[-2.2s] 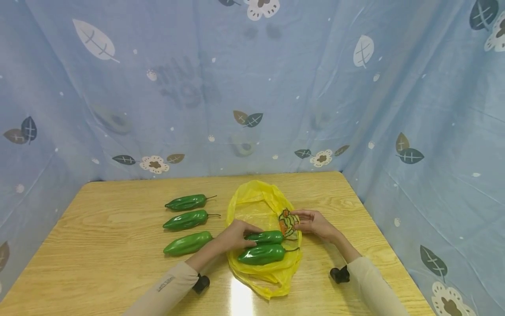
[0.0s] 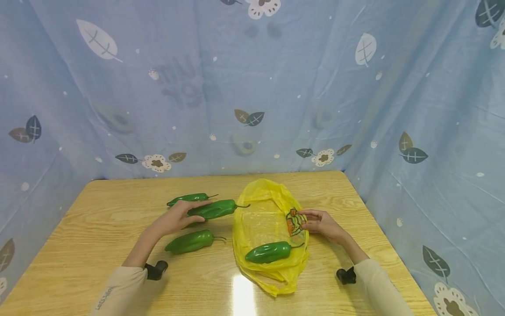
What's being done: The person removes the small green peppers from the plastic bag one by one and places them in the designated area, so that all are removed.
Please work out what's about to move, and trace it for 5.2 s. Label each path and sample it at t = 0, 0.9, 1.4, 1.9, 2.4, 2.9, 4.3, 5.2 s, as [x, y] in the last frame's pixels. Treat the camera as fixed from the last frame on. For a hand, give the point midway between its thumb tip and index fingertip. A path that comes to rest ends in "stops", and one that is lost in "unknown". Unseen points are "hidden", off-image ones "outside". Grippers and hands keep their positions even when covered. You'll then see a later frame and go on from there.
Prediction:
green pepper: [212, 210] [143, 214] [127, 217] [130, 217] [132, 217] stops
left hand: [209, 213] [136, 217] [121, 220] [125, 220] [128, 221] [128, 220] [123, 213] [165, 221]

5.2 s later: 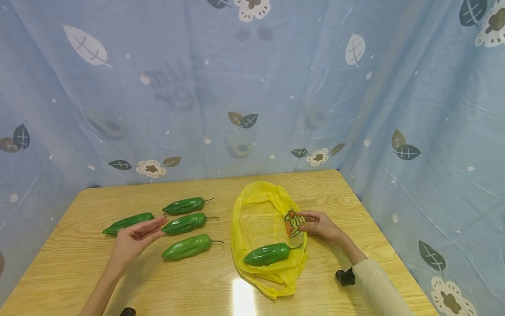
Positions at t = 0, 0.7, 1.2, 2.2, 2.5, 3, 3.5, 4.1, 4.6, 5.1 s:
green pepper: [267, 255] [267, 255] [267, 255] [268, 255] [268, 254] [270, 254] [269, 254] [267, 248] [251, 238] [206, 237]
left hand: [162, 227] [199, 234] [226, 239] [269, 252] [271, 256] [271, 257] [270, 257] [267, 251] [250, 242] [207, 241]

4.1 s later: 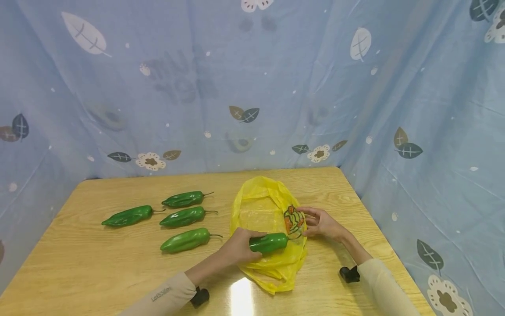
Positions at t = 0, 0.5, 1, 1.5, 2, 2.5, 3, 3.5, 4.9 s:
green pepper: [265, 244] [249, 233] [205, 231] [152, 239] [115, 248] [113, 253] [119, 250] stops
left hand: [265, 246] [249, 237] [205, 235] [152, 241] [114, 249] [111, 255] [118, 253] [120, 249] [72, 233]
right hand: [300, 222] [301, 221] [302, 222] [303, 222] [303, 222] [303, 222] [303, 222] [303, 222] [328, 204]

